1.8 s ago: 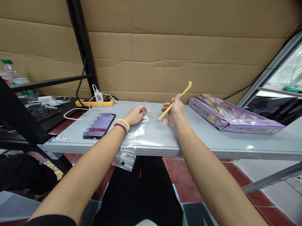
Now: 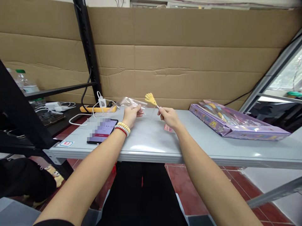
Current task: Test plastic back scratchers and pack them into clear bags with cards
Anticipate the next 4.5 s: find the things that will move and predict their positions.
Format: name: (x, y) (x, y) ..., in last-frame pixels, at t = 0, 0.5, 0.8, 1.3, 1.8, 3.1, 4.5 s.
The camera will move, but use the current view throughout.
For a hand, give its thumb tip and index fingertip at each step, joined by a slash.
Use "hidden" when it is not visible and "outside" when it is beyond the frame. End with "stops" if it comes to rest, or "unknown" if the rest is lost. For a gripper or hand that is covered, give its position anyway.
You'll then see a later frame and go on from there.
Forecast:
yellow plastic back scratcher: (159, 109) (160, 115) (157, 116) (146, 113) (138, 106) (137, 111) (139, 104)
clear plastic bag: (133, 104) (129, 105) (137, 106) (132, 103) (130, 102) (136, 111) (138, 105)
left hand: (142, 104)/(140, 109) (137, 104)/(137, 107) (145, 107)/(144, 109) (143, 104)/(142, 106) (147, 108)/(147, 110) (145, 108)/(146, 114) (149, 116)/(146, 111)
right hand: (158, 108)/(158, 116) (159, 115)/(163, 119) (156, 116)/(160, 119) (151, 117)/(153, 115) (151, 120)/(150, 112) (149, 121)/(150, 120) (147, 121)/(150, 122)

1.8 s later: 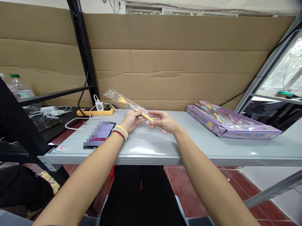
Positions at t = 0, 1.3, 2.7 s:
clear plastic bag: (127, 105) (134, 114) (135, 108)
left hand: (144, 111)/(144, 112) (142, 111)/(144, 117) (146, 118)/(144, 113)
right hand: (149, 123)/(147, 115) (146, 123)/(147, 122) (145, 123)/(147, 124)

